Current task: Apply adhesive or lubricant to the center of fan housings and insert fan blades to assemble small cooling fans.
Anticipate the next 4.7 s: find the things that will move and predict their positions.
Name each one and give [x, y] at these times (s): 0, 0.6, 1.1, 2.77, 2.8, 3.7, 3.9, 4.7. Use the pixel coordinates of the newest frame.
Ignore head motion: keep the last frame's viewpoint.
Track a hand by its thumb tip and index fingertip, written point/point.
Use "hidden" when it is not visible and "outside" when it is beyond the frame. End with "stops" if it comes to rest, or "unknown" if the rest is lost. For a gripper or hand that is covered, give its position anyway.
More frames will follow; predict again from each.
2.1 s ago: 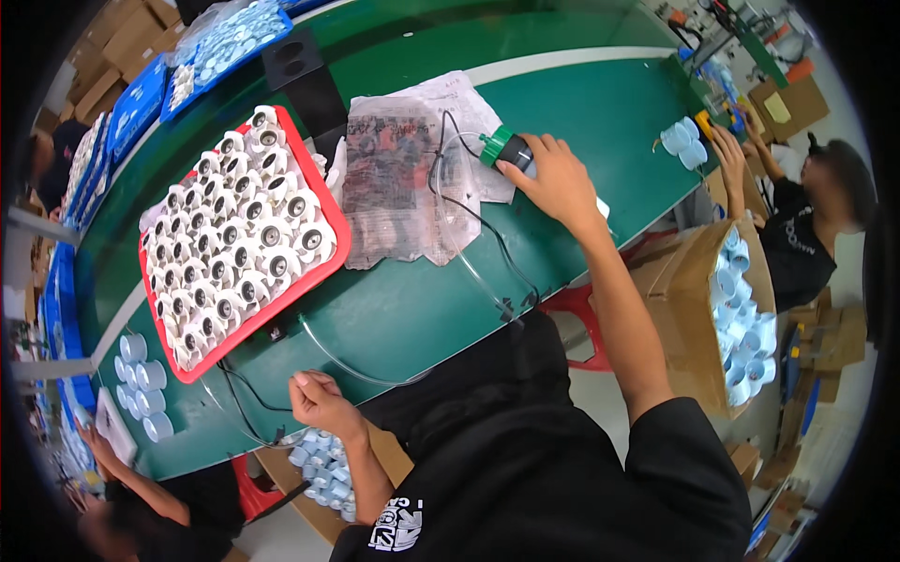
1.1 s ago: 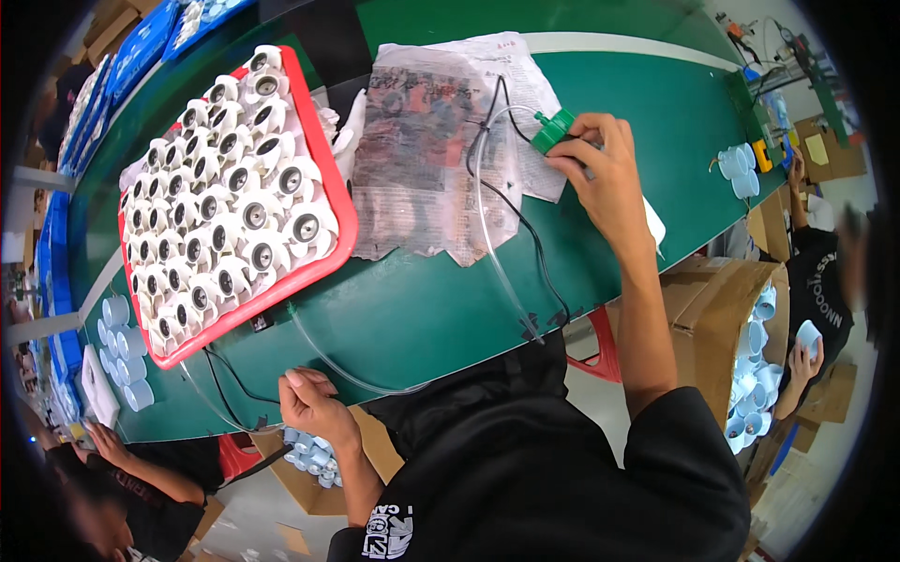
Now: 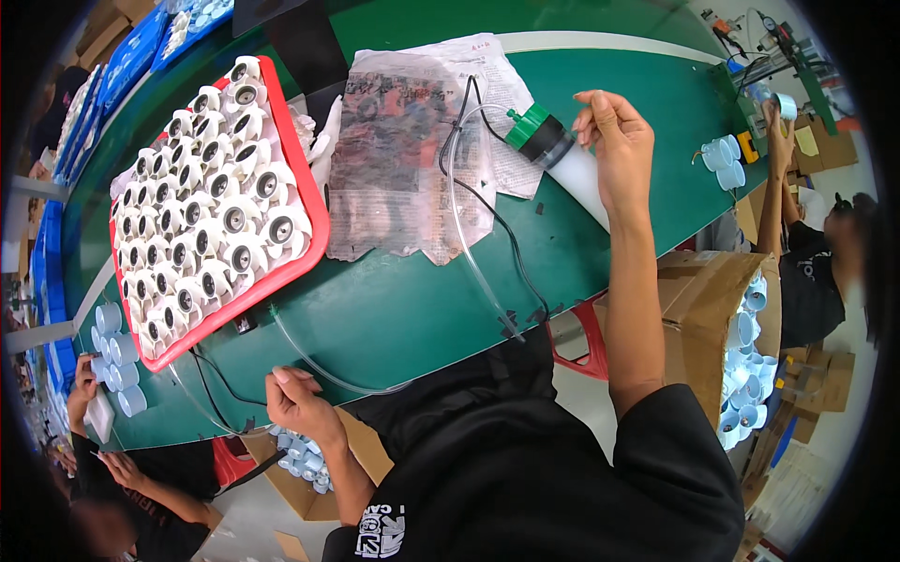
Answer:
white glue syringe with green cap: [574, 169] [574, 169] [574, 169] [574, 169] [574, 169] [596, 125] [590, 143] [531, 278]
light blue fan housing: hidden hidden hidden [389, 352] [392, 350] [378, 335] [377, 336] [374, 341]
left hand: [275, 368]/[302, 382] [275, 366]/[304, 383] [271, 361]/[296, 377] [412, 373]/[358, 331] [411, 370]/[364, 330] [408, 347]/[356, 316] [446, 321]/[384, 291] [507, 349]/[423, 280]
right hand: [596, 93]/[574, 100] [606, 128]/[598, 118] [572, 155]/[569, 134] [550, 180]/[572, 134] [574, 156]/[604, 107] [555, 28]/[483, 41] [168, 185]/[151, 227] [455, 83]/[305, 112]

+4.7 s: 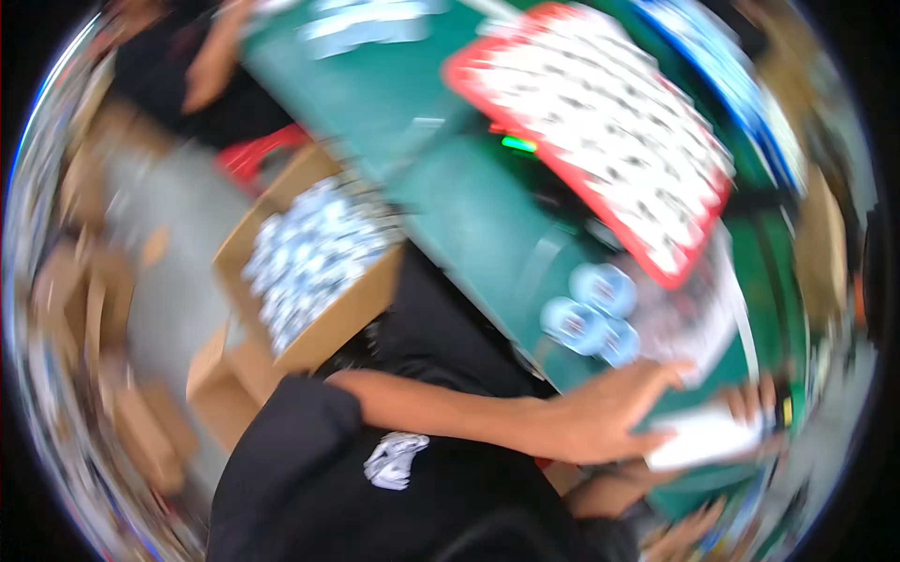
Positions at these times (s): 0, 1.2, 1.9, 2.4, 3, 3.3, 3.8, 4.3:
white glue syringe with green cap: [717, 430] [687, 458] [739, 377] [686, 367] [680, 365] [680, 362] [711, 361] [702, 351]
light blue fan housing: [572, 325] [572, 325] [572, 325] [586, 342] [582, 340] stops
left hand: [659, 439]/[682, 371] [632, 466]/[640, 440] [557, 366]/[579, 308] [568, 361]/[591, 313] unknown
right hand: [777, 358]/[761, 279] [742, 490]/[742, 397] [798, 441]/[809, 363] [752, 454]/[772, 343] [750, 461]/[767, 343] [738, 463]/[775, 342] [770, 448]/[770, 364] [771, 436]/[761, 350]

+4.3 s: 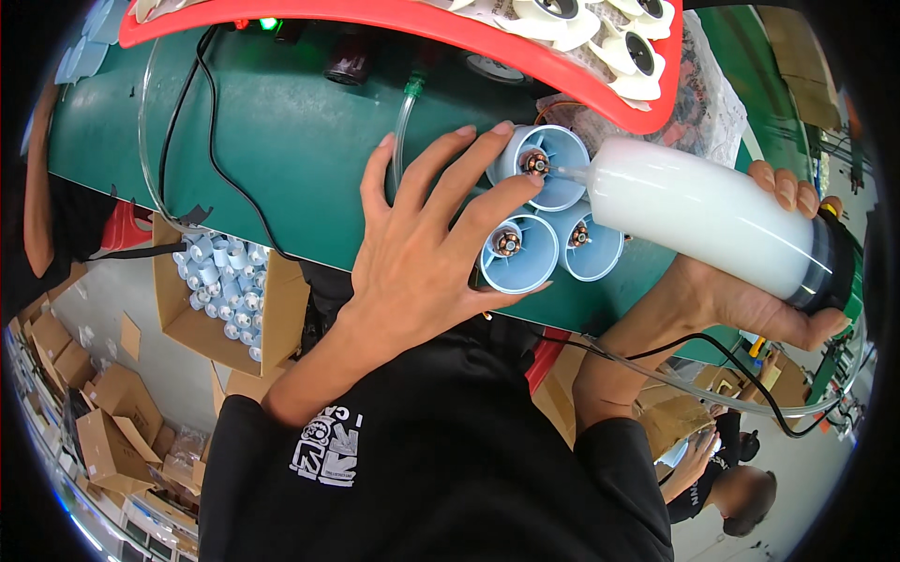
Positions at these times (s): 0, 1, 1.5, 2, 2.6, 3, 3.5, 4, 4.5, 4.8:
white glue syringe with green cap: [720, 222] [752, 256] [738, 272] [735, 268] [733, 267] [734, 266] [742, 260] [772, 291] [726, 271] [726, 290]
left hand: [516, 276]/[535, 179] [506, 278]/[542, 196] [491, 267]/[555, 231] [490, 268]/[553, 230] unknown
right hand: [830, 352]/[807, 205] [829, 359]/[839, 236] [820, 377]/[831, 231] [818, 369]/[819, 228] [821, 367]/[816, 225] [821, 373]/[827, 226] [818, 348]/[825, 232] [817, 370]/[822, 290] [709, 219]/[745, 231] [707, 220]/[749, 216]

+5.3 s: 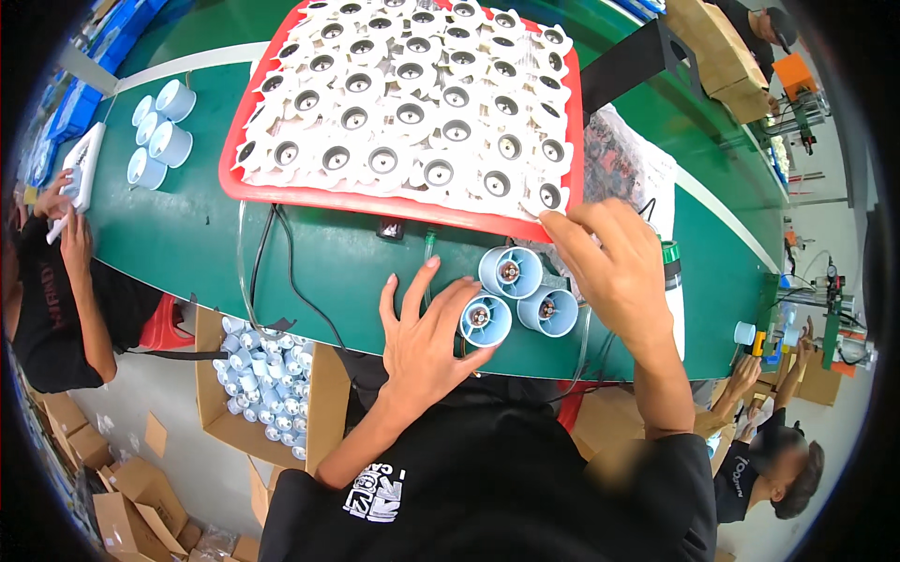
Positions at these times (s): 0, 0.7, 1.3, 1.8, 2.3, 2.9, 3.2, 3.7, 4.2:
light blue fan housing: [484, 319] [484, 319] [484, 319] [484, 319] [475, 318] [485, 343] [494, 345] [493, 338] [385, 290]
white fan blade: [550, 197] [550, 197] [550, 197] [547, 190] [553, 247] [488, 344] [503, 349] [500, 342] [384, 288]
left hand: [485, 338]/[475, 288] [487, 334]/[472, 290] [487, 328]/[468, 287] [488, 333]/[470, 286] [483, 331]/[465, 287] [480, 357]/[468, 305] [483, 359]/[477, 303] [489, 358]/[478, 301] [398, 309]/[357, 259]
right hand: [571, 241]/[553, 216] [578, 246]/[554, 214] [559, 227]/[530, 205] [567, 231]/[543, 204] [585, 258]/[587, 246] [497, 330]/[505, 324] [507, 322]/[516, 324] [505, 351]/[503, 334] [527, 280]/[539, 281]

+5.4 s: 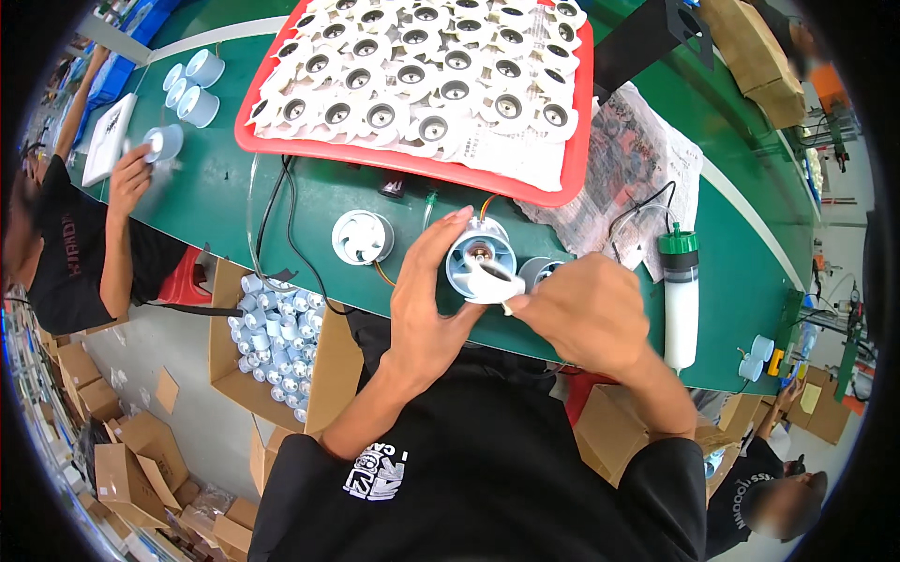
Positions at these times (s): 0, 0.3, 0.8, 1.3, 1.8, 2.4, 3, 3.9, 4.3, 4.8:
light blue fan housing: [363, 237] [363, 237] [363, 237] [363, 237] [363, 237] [277, 242] [173, 166] stops
light blue fan housing: [480, 259] [477, 274] [492, 286] [251, 236] [176, 142] stops
white fan blade: [360, 237] [360, 237] [360, 237] [360, 237] [360, 237] [258, 243] [166, 166] stops
white fan blade: [494, 281] [480, 276] [493, 285] [229, 238] [166, 142] stops
left hand: [487, 293]/[464, 221] [484, 297]/[463, 232] [482, 309]/[482, 249] [273, 246]/[210, 212] [173, 148]/[131, 148] [289, 251]/[241, 212] [187, 156]/[146, 164] [540, 313]/[542, 252] [528, 316]/[533, 260] [527, 318]/[532, 261]
right hand: [524, 307]/[524, 300] [506, 288]/[516, 279] [508, 297]/[517, 288] [634, 280]/[611, 311] [616, 290]/[599, 317] [600, 279]/[582, 305] [565, 161]/[567, 144] [583, 193]/[585, 190] [629, 198]/[633, 179] [588, 188]/[571, 163]

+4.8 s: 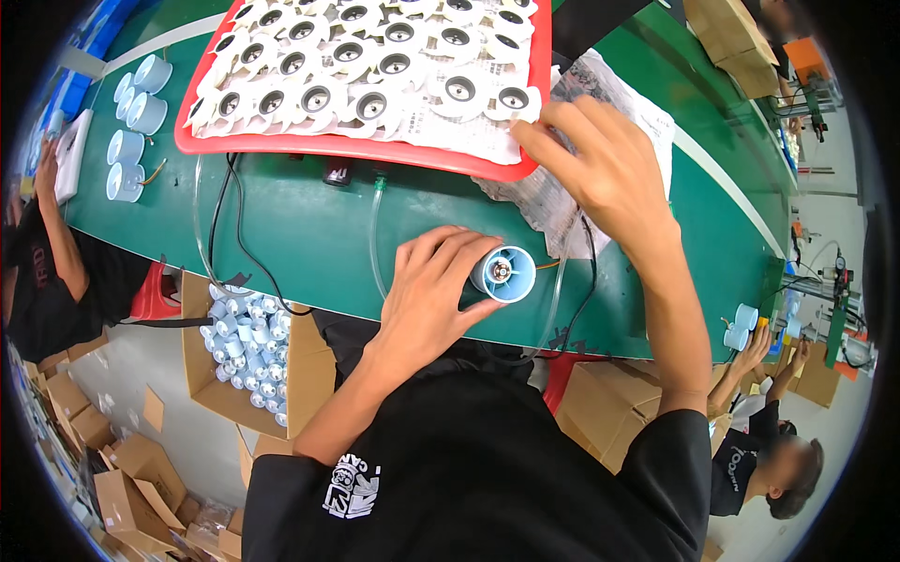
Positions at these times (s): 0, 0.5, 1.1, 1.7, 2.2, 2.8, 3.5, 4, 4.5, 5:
light blue fan housing: [503, 273] [509, 270] [505, 270] [506, 271] [502, 269] [498, 260] [148, 174] hidden hidden hidden
white fan blade: [513, 98] [512, 267] [511, 269] [509, 270] [504, 267] [502, 261] [145, 175] hidden hidden hidden
left hand: [496, 300]/[495, 239] [497, 300]/[498, 237] [493, 300]/[495, 239] [493, 302]/[497, 239] [489, 300]/[493, 238] [489, 296]/[504, 255] [159, 183]/[125, 182] [121, 178]/[100, 182] [209, 240]/[209, 228] [222, 249]/[228, 239]
right hand: [551, 155]/[530, 129] [540, 268]/[544, 263] [531, 261]/[532, 268] [523, 263]/[528, 266] [513, 283]/[519, 278] [601, 281]/[587, 308] [581, 274]/[569, 300] [583, 280]/[582, 307] [763, 321]/[770, 305] [737, 317]/[741, 317]

